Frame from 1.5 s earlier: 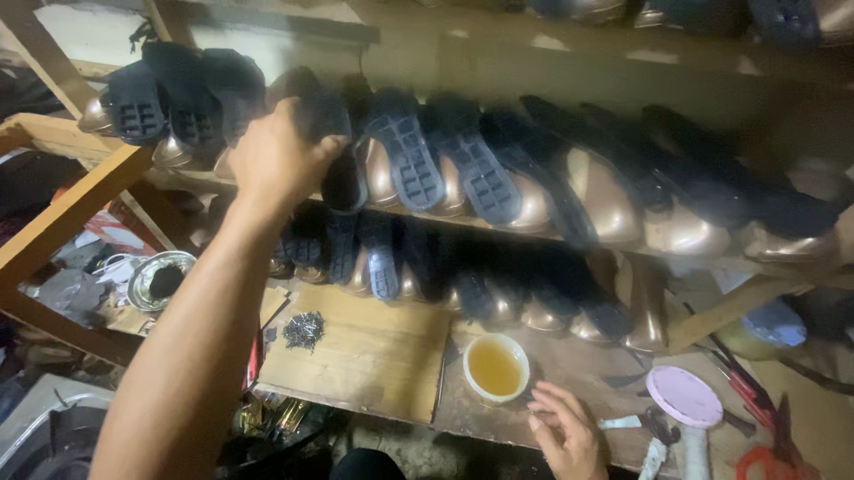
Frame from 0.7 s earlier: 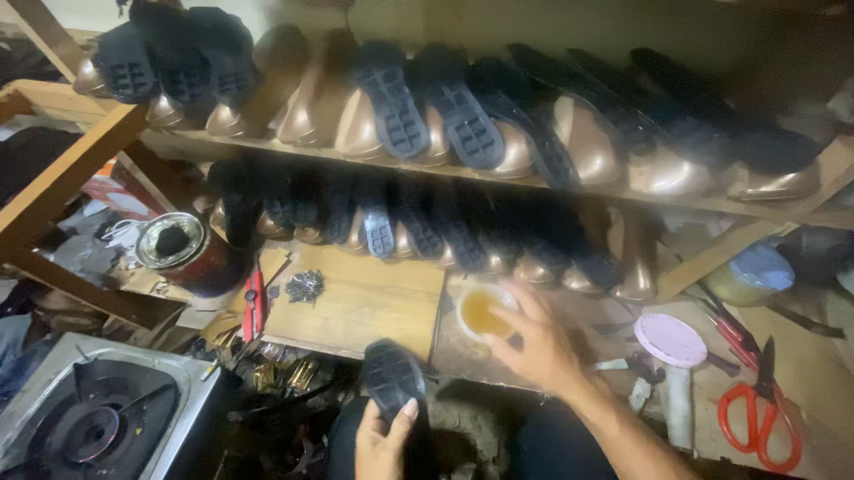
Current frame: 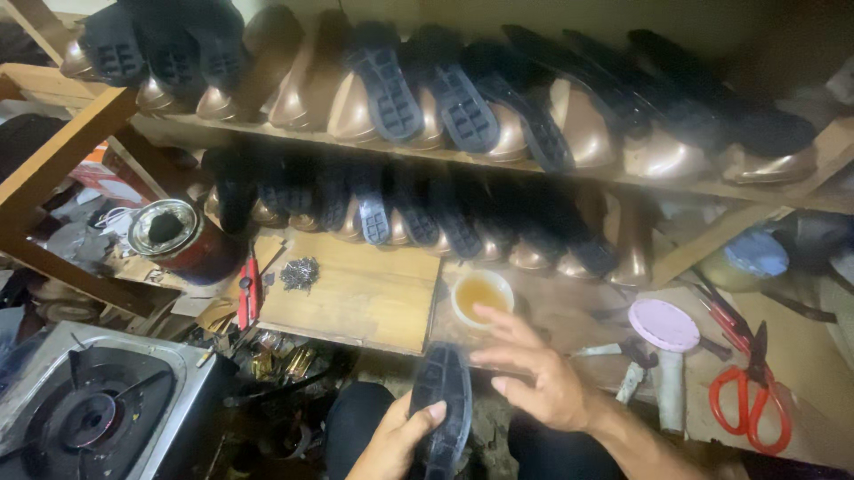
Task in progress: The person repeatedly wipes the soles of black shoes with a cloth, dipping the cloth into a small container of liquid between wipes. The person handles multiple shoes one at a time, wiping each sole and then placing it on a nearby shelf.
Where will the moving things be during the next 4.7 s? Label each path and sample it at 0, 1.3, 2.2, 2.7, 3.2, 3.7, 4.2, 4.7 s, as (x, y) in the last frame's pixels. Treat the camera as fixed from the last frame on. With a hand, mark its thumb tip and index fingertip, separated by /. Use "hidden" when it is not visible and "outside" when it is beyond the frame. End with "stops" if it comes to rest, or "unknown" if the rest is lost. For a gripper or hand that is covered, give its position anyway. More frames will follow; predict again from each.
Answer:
black rubber shoe sole: (442, 411) (428, 386) (423, 379) (425, 399) (423, 383) (414, 359) (425, 386) (456, 392)
left hand: (439, 410)/(455, 391) (419, 375)/(435, 369) (436, 398)/(438, 368) (429, 426)/(435, 379) (425, 398)/(433, 364) (415, 369)/(410, 345) (444, 423)/(450, 385) (453, 420)/(455, 367)
right hand: (503, 390)/(476, 364) (478, 389)/(452, 368) (468, 421)/(461, 357) (484, 352)/(486, 345) (480, 425)/(464, 443) (485, 402)/(458, 401) (510, 384)/(506, 312) (467, 361)/(458, 323)

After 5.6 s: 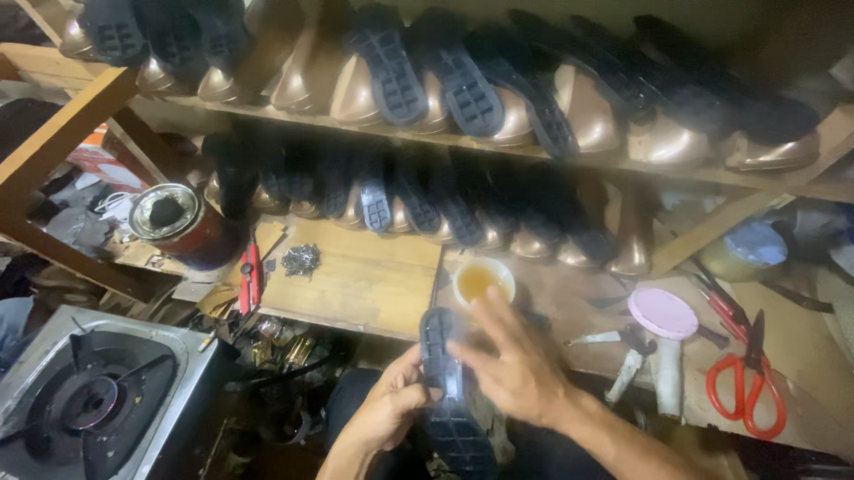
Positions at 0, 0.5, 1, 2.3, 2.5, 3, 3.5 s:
black rubber shoe sole: (450, 391) (446, 387) (439, 376) (428, 358) (442, 362) (422, 344) (453, 378)
left hand: (431, 400)/(451, 343) (434, 391)/(447, 340) (432, 388)/(440, 343) (431, 392)/(436, 345) (443, 394)/(447, 339) (432, 365)/(422, 325) (424, 423)/(436, 396)
right hand: (479, 370)/(448, 347) (475, 394)/(460, 398) (477, 330)/(474, 296) (482, 396)/(460, 402) (494, 369)/(465, 360) (484, 390)/(457, 379) (489, 402)/(459, 360)

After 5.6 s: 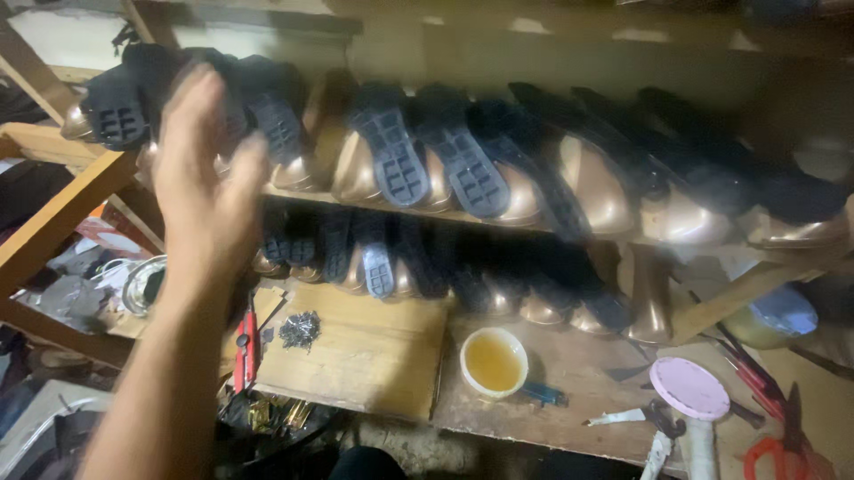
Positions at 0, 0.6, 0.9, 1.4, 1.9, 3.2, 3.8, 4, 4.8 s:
black rubber shoe sole: (390, 144) (386, 134) (377, 208) (400, 447) (426, 469) (442, 466) outside (445, 469) (425, 434)
left hand: (255, 148)/(223, 88) (403, 435)/(442, 472) (358, 428)/(393, 390) (407, 439)/(427, 437) (421, 462)/(432, 439) (449, 471)/(454, 443) outside/(450, 434) outside/(456, 433) (428, 445)/(420, 406)
right hand: (489, 474)/(486, 445) (410, 210)/(373, 174) (410, 299)/(392, 281) (481, 396)/(483, 362) (503, 424)/(502, 420) (487, 419)/(484, 384) outside/(460, 447) outside/(461, 454) outside

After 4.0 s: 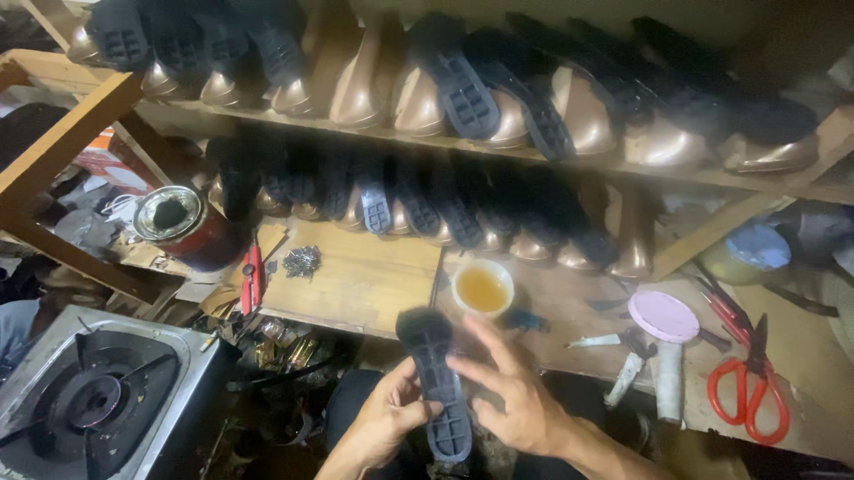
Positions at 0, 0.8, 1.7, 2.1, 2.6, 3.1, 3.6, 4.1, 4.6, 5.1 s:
black rubber shoe sole: (435, 383) (418, 355) (438, 382) (430, 378) (448, 389) (436, 347) (439, 380) (436, 379) (427, 363) (434, 357)
left hand: (436, 410)/(446, 357) (420, 366)/(414, 334) (435, 390)/(435, 365) (418, 386)/(426, 356) (436, 388)/(449, 346) (435, 376)/(441, 338) (434, 401)/(443, 352) (435, 403)/(439, 349) (425, 399)/(432, 343) (431, 384)/(429, 327)
right hand: (477, 407)/(450, 373) (462, 426)/(452, 410) (462, 326)/(465, 288) (482, 323)/(494, 319) (480, 353)/(459, 329) (462, 388)/(453, 341) (482, 336)/(481, 327) (493, 369)/(465, 369) (482, 374)/(458, 373) (484, 370)/(458, 361)

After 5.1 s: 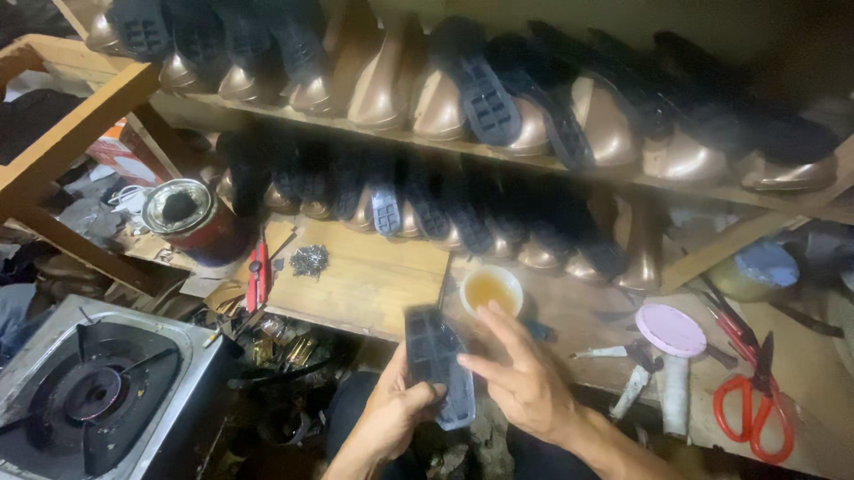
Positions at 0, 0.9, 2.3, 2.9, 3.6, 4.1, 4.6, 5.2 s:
black rubber shoe sole: (438, 363) (445, 363) (451, 358) (426, 216) (358, 65) (353, 58) stops
black rubber shoe sole: (478, 84) (478, 84) (478, 84) (478, 84) (470, 68) (465, 57) (454, 153) (418, 361)
left hand: (433, 390)/(433, 333) (426, 412)/(445, 374) (428, 394)/(437, 335) (420, 348)/(416, 311) (436, 344)/(434, 323) (439, 340)/(435, 325) (430, 329)/(440, 320) (423, 368)/(432, 355)
right hand: (488, 379)/(463, 368) (490, 392)/(463, 372) (479, 365)/(499, 290) (456, 226)/(461, 143) (352, 27)/outside (461, 127)/(452, 88) (477, 219)/(461, 162) (477, 331)/(486, 296)

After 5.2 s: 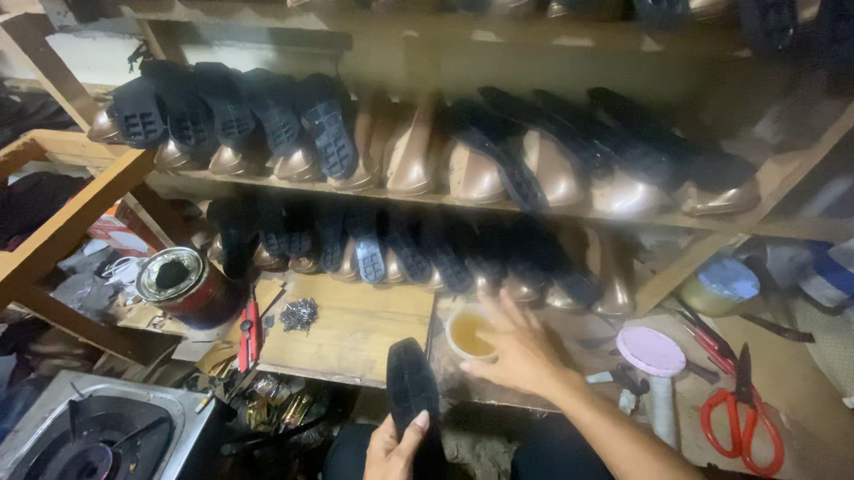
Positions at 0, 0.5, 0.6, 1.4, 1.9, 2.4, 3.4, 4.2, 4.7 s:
black rubber shoe sole: (415, 404) (437, 427) (443, 430) (444, 425) (431, 429) (436, 419) (428, 414) (415, 378) (477, 444)
left hand: (420, 411)/(429, 397) (425, 422)/(441, 396) (429, 426)/(446, 398) (429, 413)/(444, 389) (414, 423)/(430, 396) (426, 415)/(437, 398) (431, 435)/(442, 401) (442, 419)/(426, 376) (449, 465)/(462, 423)
right hand: (471, 368)/(476, 332) (493, 407)/(475, 390) (492, 407)/(468, 382) (485, 414)/(465, 406) (488, 369)/(490, 358) (477, 439)/(448, 416) (490, 449)/(465, 453) (474, 430)/(472, 376) (491, 404)/(472, 349)

